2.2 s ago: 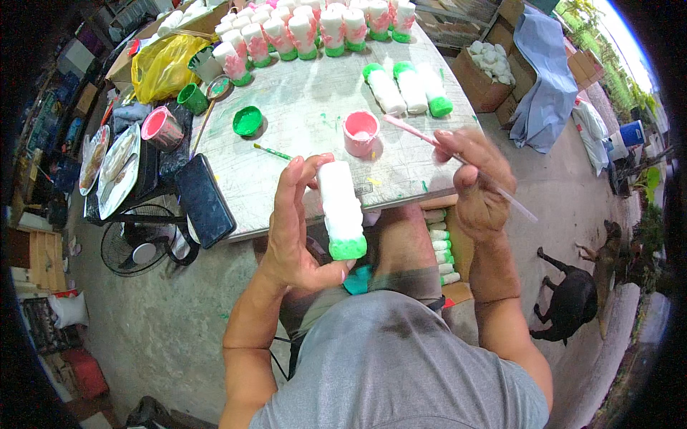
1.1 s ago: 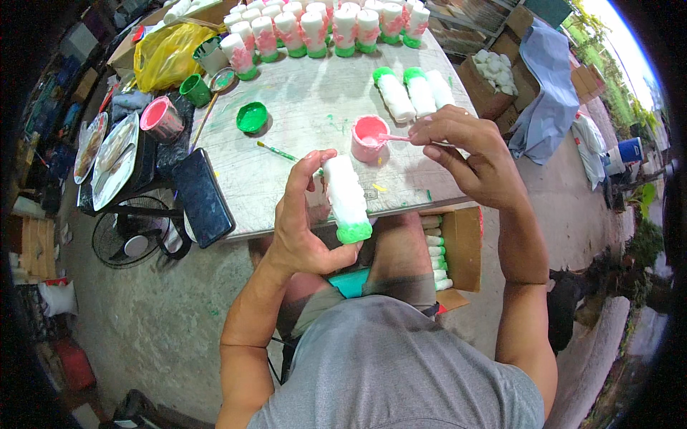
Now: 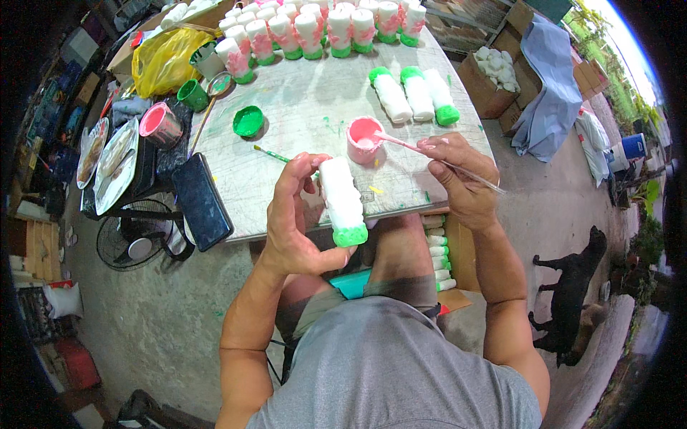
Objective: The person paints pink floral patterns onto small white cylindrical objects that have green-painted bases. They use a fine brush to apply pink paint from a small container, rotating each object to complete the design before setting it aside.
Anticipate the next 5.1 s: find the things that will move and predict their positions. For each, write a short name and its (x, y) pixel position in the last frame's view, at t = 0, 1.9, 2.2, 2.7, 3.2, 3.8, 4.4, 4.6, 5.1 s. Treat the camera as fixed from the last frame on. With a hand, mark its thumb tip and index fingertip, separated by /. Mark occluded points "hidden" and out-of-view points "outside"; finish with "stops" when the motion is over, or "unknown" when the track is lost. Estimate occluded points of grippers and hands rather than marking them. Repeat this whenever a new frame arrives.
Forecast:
pink-stained paintbrush with clear handle: (440, 159) (428, 232) (425, 231) (428, 232) (437, 225) (428, 244) (426, 252) (427, 253) (423, 269)
left hand: (351, 251)/(303, 152) (351, 241)/(326, 160) (352, 243)/(326, 160) (350, 247)/(316, 157) (344, 240)/(299, 160) (342, 235)/(301, 162) (344, 228)/(306, 161) (344, 230)/(305, 161) (345, 233)/(300, 160)
right hand: (430, 166)/(425, 149) (416, 232)/(414, 225) (417, 231)/(415, 225) (416, 232)/(417, 227) (424, 228)/(428, 221) (405, 239)/(412, 235) (398, 242)/(403, 241) (397, 243)/(402, 242) (396, 255)/(405, 250)

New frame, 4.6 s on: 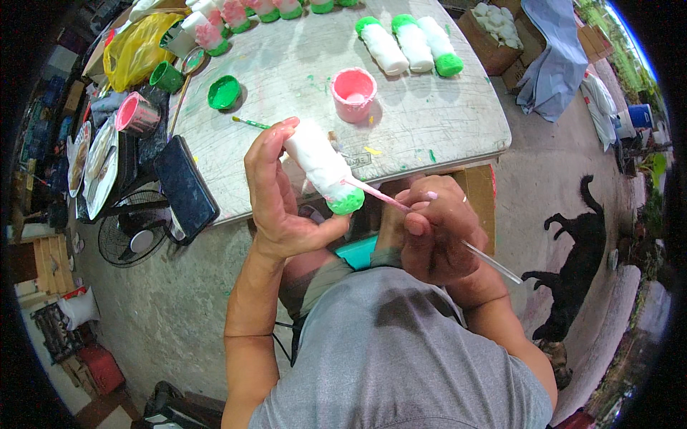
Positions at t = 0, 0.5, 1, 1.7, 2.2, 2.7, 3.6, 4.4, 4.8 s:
white cylindrical candle with green base: (323, 166) (321, 168) (322, 168) (310, 171) (314, 170) (313, 172) (316, 171) (311, 178) (310, 182)
pink-stained paintbrush with clear handle: (435, 224) (430, 243) (416, 252) (429, 228) (425, 245) (443, 197) (430, 202) (408, 152) (414, 147)
left hand: (338, 199)/(281, 127) (340, 203)/(275, 126) (342, 202)/(275, 124) (337, 212)/(266, 132) (340, 208)/(268, 134) (341, 212)/(266, 135) (344, 214)/(271, 130) (338, 224)/(269, 135) (335, 232)/(270, 132)
right hand: (399, 214)/(405, 212) (399, 227)/(408, 221) (379, 237)/(394, 226) (398, 222)/(407, 221) (391, 239)/(405, 232) (445, 196)/(442, 189) (416, 192)/(429, 187) (413, 138)/(412, 144) (412, 134)/(412, 139)

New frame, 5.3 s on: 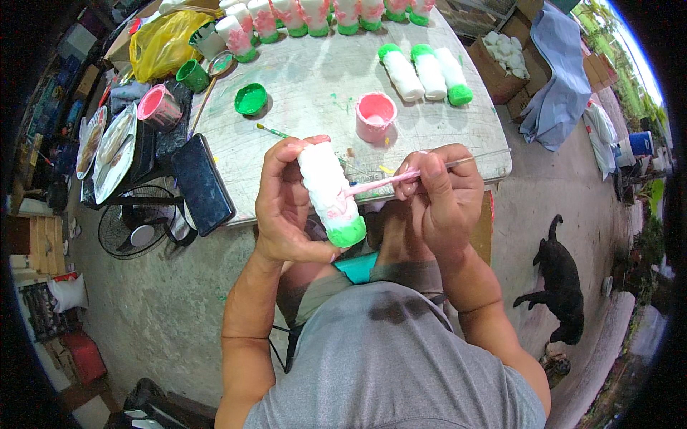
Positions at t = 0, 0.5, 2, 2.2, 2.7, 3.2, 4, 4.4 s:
white cylindrical candle with green base: (331, 194) (341, 191) (345, 193) stops
pink-stained paintbrush with clear handle: (429, 171) (448, 231) (452, 190) (443, 167) (448, 193) (450, 209) (451, 227) (448, 208)
left hand: (348, 253)/(301, 141) (356, 231)/(312, 145) (355, 238)/(304, 138) (351, 238)/(305, 140) (350, 238)/(311, 142) (351, 237)/(312, 142) (353, 235)/(317, 141) (358, 233)/(313, 142)
right hand: (429, 160)/(424, 162) (425, 223)/(436, 218) (444, 185)/(444, 179) (431, 160)/(431, 163) (429, 194)/(437, 183) (424, 213)/(436, 201) (427, 228)/(438, 216) (445, 207)/(445, 199)

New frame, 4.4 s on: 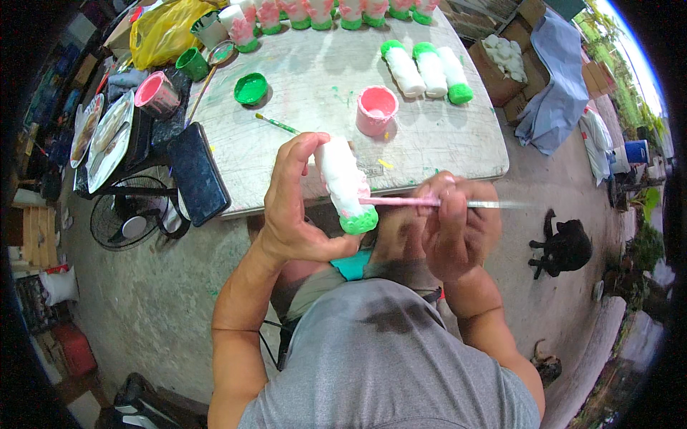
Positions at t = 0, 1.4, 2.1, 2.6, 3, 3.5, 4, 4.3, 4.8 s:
white cylindrical candle with green base: (347, 184) (356, 189) (354, 189) (362, 194) (365, 195) (369, 196) stops
pink-stained paintbrush with clear handle: (448, 203) (438, 251) (448, 249) (457, 189) (458, 236) (466, 190) (466, 226) (466, 202) (467, 195)
left hand: (355, 227)/(314, 132) (364, 227)/(340, 136) (370, 232)/(337, 134) (368, 236)/(344, 142) (369, 236)/(349, 141) (367, 234)/(354, 144) (372, 232)/(363, 146) (373, 232)/(363, 147) (374, 237)/(366, 156)
right hand: (444, 201)/(445, 193) (407, 240)/(421, 235) (418, 236)/(428, 233) (451, 186)/(452, 177) (428, 235)/(444, 222) (455, 187)/(458, 182) (445, 216)/(450, 209) (455, 198)/(459, 193) (461, 191)/(459, 186)

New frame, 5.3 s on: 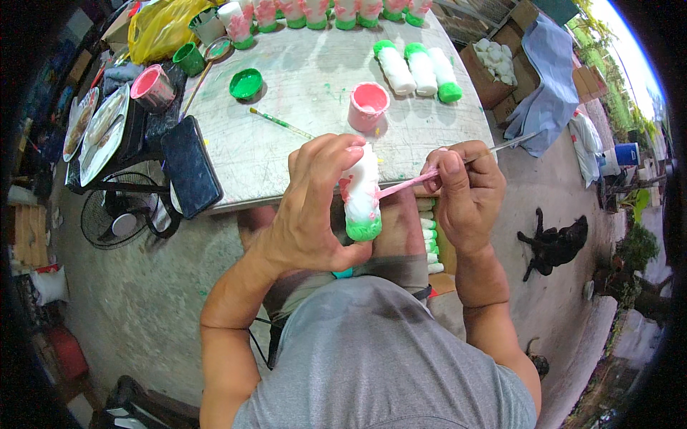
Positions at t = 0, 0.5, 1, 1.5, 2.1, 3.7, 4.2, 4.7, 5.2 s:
white cylindrical candle with green base: (362, 192) (364, 196) (366, 198) (366, 198) (366, 196) (332, 173) (336, 164) (344, 161) (357, 180)
pink-stained paintbrush with clear handle: (456, 164) (447, 161) (458, 184) (470, 204) (465, 205) (395, 75) (423, 66) (453, 88) (452, 187)
left hand: (359, 231)/(363, 147) (361, 234)/(364, 146) (368, 243)/(361, 141) (365, 241)/(357, 138) (367, 241)/(354, 137) (341, 221)/(285, 111) (348, 209)/(296, 109) (352, 207)/(312, 105) (359, 224)/(351, 124)
right hand: (445, 156)/(439, 162) (440, 152)/(437, 159) (453, 183)/(450, 177) (455, 204)/(455, 194) (462, 197)/(458, 192) (385, 87)/(403, 81) (417, 48)/(416, 63) (455, 76)/(448, 83) (442, 189)/(447, 176)

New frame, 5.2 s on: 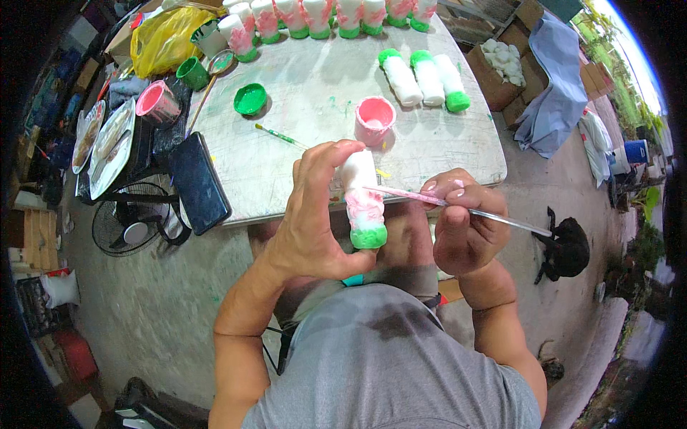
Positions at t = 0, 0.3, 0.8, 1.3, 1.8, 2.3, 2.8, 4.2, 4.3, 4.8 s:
white cylindrical candle with green base: (364, 198) (364, 202) (365, 202) (367, 205) (370, 207) (371, 209) (369, 212) (377, 217) stops
pink-stained paintbrush with clear handle: (458, 207) (446, 216) (453, 225) (458, 221) (459, 223) (464, 205) (468, 193) (478, 178) (476, 181) (462, 259)
left hand: (367, 240)/(356, 143) (368, 246)/(356, 145) (366, 248)/(356, 144) (370, 253)/(358, 145) (375, 253)/(360, 145) (372, 251)/(366, 152) (367, 247)/(369, 155) (374, 259)/(367, 172) stops
right hand: (449, 210)/(454, 195) (429, 218)/(437, 207) (427, 222)/(439, 216) (432, 221)/(445, 219) (436, 222)/(447, 217) (455, 215)/(460, 197) (459, 200)/(462, 183) (475, 169)/(471, 171) (474, 171)/(471, 170) (422, 251)/(445, 234)

